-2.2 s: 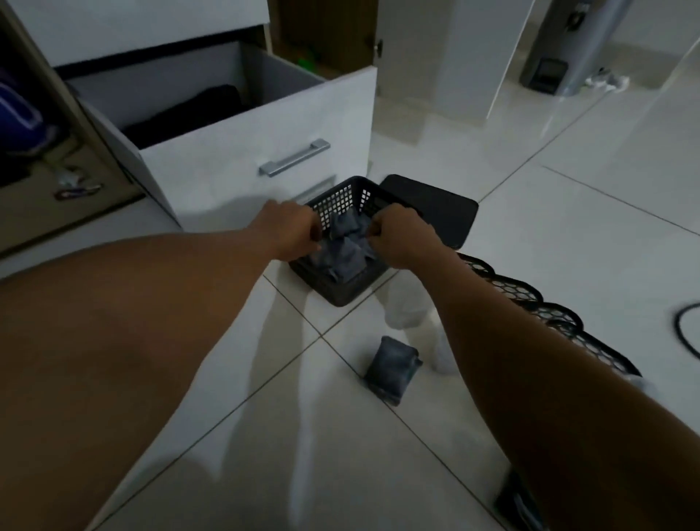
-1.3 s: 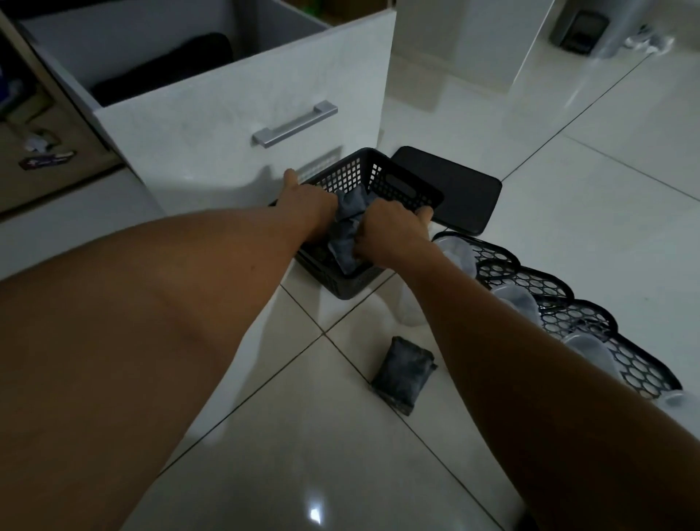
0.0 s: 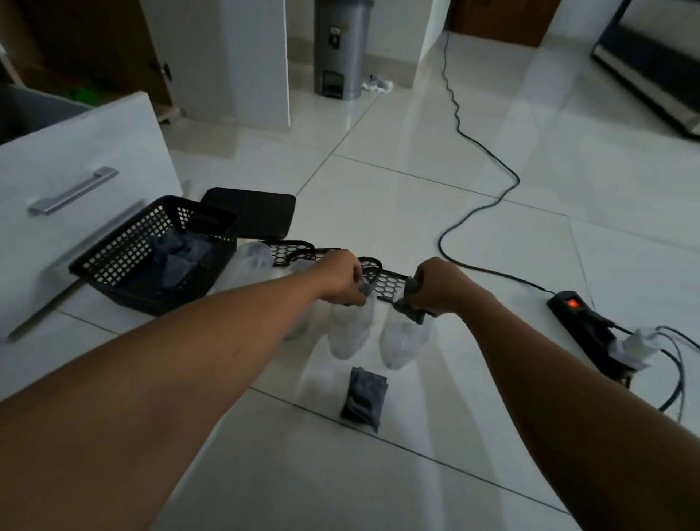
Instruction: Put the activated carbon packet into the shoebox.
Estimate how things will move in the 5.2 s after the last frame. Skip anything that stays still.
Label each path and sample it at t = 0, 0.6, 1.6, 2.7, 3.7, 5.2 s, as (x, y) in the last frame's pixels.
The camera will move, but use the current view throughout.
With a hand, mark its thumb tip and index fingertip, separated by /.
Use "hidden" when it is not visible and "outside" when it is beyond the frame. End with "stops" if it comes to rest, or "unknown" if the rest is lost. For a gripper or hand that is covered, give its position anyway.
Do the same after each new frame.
gray activated carbon packet: (410, 301) (401, 323) (414, 327) stops
gray activated carbon packet: (364, 288) (365, 302) (353, 323) stops
gray activated carbon packet: hidden hidden hidden hidden (324, 230) (285, 299)
gray activated carbon packet: hidden hidden hidden hidden (291, 236) (253, 280)
left hand: (362, 299)/(359, 291) (358, 312)/(360, 301) (256, 255)/(242, 261) (171, 275)/(164, 275) (284, 238)/(278, 233) (251, 286)/(261, 275)
right hand: (404, 299)/(417, 294) (402, 331)/(412, 317) (317, 259)/(321, 257) (189, 262)/(190, 251) (337, 229)/(335, 224) (287, 300)/(297, 282)

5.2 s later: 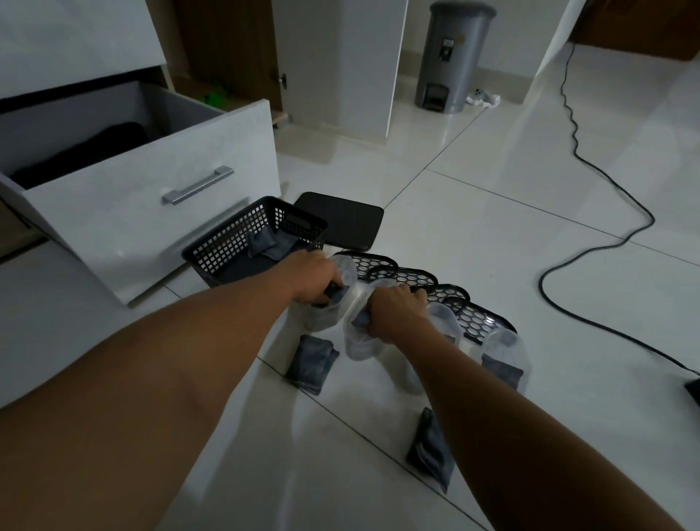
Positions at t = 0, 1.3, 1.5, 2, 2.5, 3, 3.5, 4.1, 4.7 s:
black oval honeycomb lid: (481, 322) (481, 322) (521, 347) (571, 389) (519, 364) (511, 361) (510, 363) (512, 363) (519, 359)
gray activated carbon packet: (363, 317) (378, 313) stops
clear oval plastic container: (504, 361) (500, 377) (505, 375) (512, 374) (507, 391) (504, 392) stops
clear oval plastic container: (437, 334) (437, 334) (437, 334) (437, 334) (437, 334) (437, 334) (437, 334) (439, 374) (437, 352)
left hand: (332, 298)/(342, 288) (494, 422)/(485, 342) (501, 419)/(493, 337) (515, 423)/(497, 342) (509, 427)/(514, 315) (523, 417)/(509, 338) (518, 422)/(502, 339) (483, 398)/(471, 311) (436, 386)/(439, 308)
right hand: (365, 319)/(377, 301) (527, 325)/(511, 339) (546, 379)/(540, 380) (602, 431)/(602, 434) (561, 399)/(551, 386) (554, 402)/(544, 379) (542, 393)/(540, 366) (541, 352)/(537, 338) (464, 319)/(450, 313)

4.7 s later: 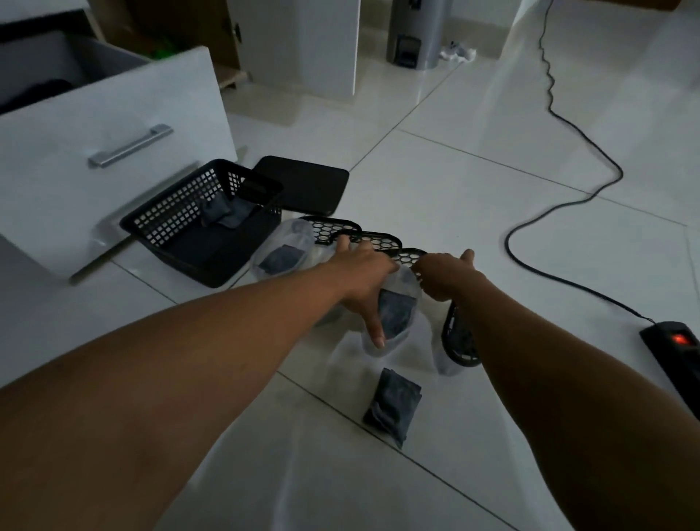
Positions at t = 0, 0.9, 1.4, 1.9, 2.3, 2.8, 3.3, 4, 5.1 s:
black oval honeycomb lid: (407, 261) (447, 230) (407, 314) (400, 315) (399, 310) (407, 298) (386, 295) (380, 304) (380, 304)
black oval honeycomb lid: (370, 241) (370, 241) (370, 241) (370, 241) (370, 241) (370, 241) (370, 241) (365, 235) (349, 245)
clear oval plastic container: (392, 312) (395, 313) (392, 327) (388, 328) (387, 327) (386, 324) (394, 322) (388, 331) (388, 331)
clear oval plastic container: (340, 271) (340, 271) (340, 271) (340, 271) hidden hidden hidden (316, 262) (308, 292)
left hand: (390, 346)/(398, 269) (390, 351)/(397, 263) (393, 359)/(390, 275) (386, 347)/(389, 271) (385, 344)/(390, 273) (386, 343)/(393, 277) (378, 335)/(392, 271) (310, 305)/(345, 235) (304, 317)/(322, 239)
right hand: (426, 279)/(413, 275) (479, 234)/(475, 231) (435, 317)/(436, 293) (413, 337)/(427, 301) (406, 333)/(424, 311) (409, 315)/(419, 277) (393, 305)/(412, 276) (377, 254)/(373, 246) (367, 240)/(381, 231)

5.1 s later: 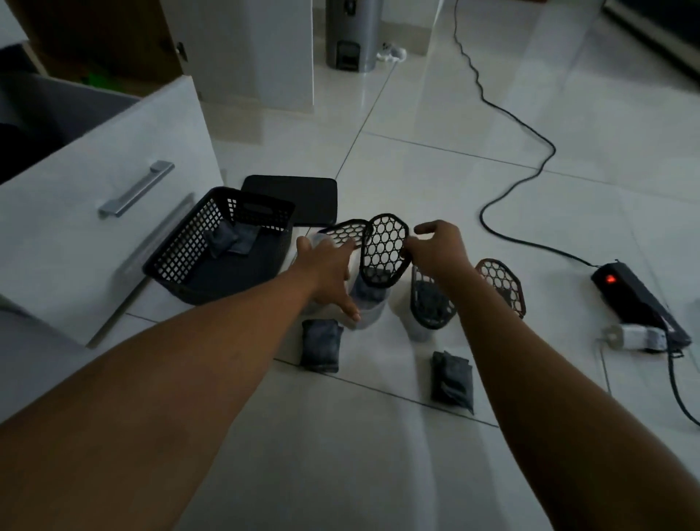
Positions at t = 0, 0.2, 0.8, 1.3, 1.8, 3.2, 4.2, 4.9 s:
black oval honeycomb lid: (384, 250) (376, 278) (369, 278) (367, 278) (370, 287) stops
black oval honeycomb lid: (345, 232) (345, 232) (345, 232) (345, 232) (340, 234) (345, 201) (321, 258) (320, 261)
clear oval plastic container: hidden hidden hidden hidden (321, 270) (319, 274) (318, 282) (316, 285)
left hand: (366, 322)/(355, 249) (368, 325)/(354, 239) (364, 315)/(351, 271) (366, 315)/(354, 265) (324, 300)/(305, 248) (327, 304)/(299, 207) (316, 296)/(299, 259) (314, 297)/(298, 252)
right hand: (405, 242)/(412, 231) (400, 276)/(404, 264) (391, 284)/(393, 278) (379, 299)/(386, 266) (367, 242)/(360, 237) (374, 184)/(369, 181) (347, 253)/(337, 242) (322, 280)/(338, 240)

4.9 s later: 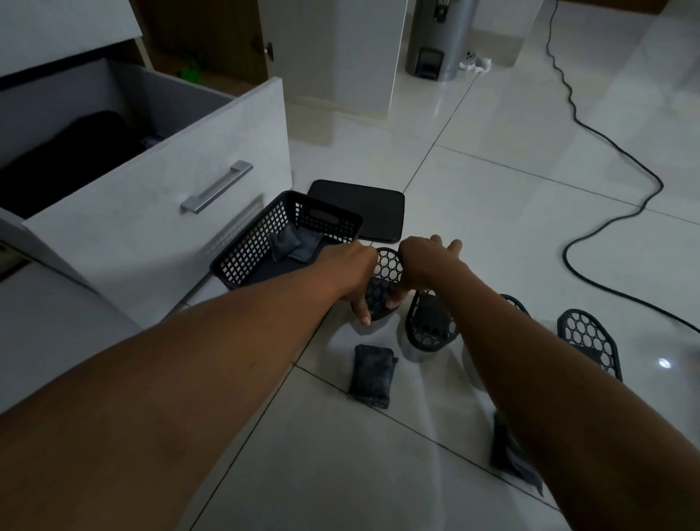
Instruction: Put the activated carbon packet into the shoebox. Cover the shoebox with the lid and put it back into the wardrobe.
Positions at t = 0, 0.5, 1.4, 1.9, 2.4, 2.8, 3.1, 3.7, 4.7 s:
black perforated plastic basket: (287, 243) (287, 243) (287, 243) (287, 243) (287, 243) (286, 244) (294, 247) (298, 242) (292, 286)
black rectangular lid: (358, 209) (358, 209) (358, 209) (358, 209) (358, 209) (358, 209) (400, 217) (420, 214) (311, 225)
left hand: (374, 324)/(363, 272) (372, 324)/(365, 271) (376, 312)/(364, 255) (369, 307)/(363, 270) (361, 254)/(349, 245) (346, 248)/(350, 245) (351, 243)/(353, 231) (357, 243)/(357, 232) (242, 218)/(250, 234)
right hand: (384, 305)/(405, 262) (388, 303)/(409, 269) (398, 277)/(408, 257) (387, 278)/(392, 258) (399, 252)/(400, 241) (387, 237)/(379, 228) (415, 257)/(420, 245) (425, 254)/(434, 231) (348, 244)/(355, 236)

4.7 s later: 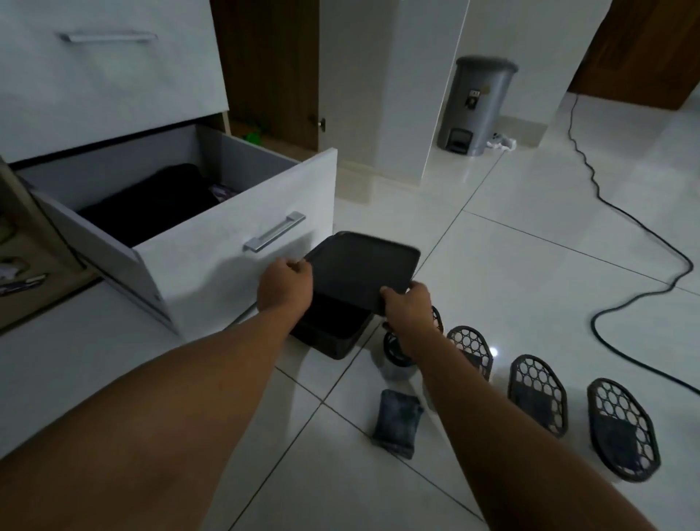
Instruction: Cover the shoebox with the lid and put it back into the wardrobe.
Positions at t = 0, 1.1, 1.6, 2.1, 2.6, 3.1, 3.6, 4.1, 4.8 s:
black perforated plastic basket: (331, 325) (323, 334) (331, 340) (342, 331) (398, 187) (213, 78) (212, 183) (230, 225) (220, 156)
black rectangular lid: (357, 272) (338, 287) (336, 285) (337, 281) (394, 155) (206, 62) (203, 170) (224, 214) (220, 150)
left hand: (297, 260)/(300, 275) (295, 292)/(286, 281) (322, 310)/(312, 324) (319, 311)/(309, 310) (357, 231)/(322, 238) (170, 116)/(151, 134) (177, 200)/(160, 215) (274, 373)/(274, 375) (288, 153)/(283, 147)
right hand: (386, 292)/(393, 285) (336, 341)/(362, 306) (344, 325)/(362, 319) (379, 254)/(382, 258) (475, 173)/(454, 163) (298, 84)/(280, 79) (267, 177)/(278, 188) (265, 191)/(278, 192) (353, 160)/(356, 171)

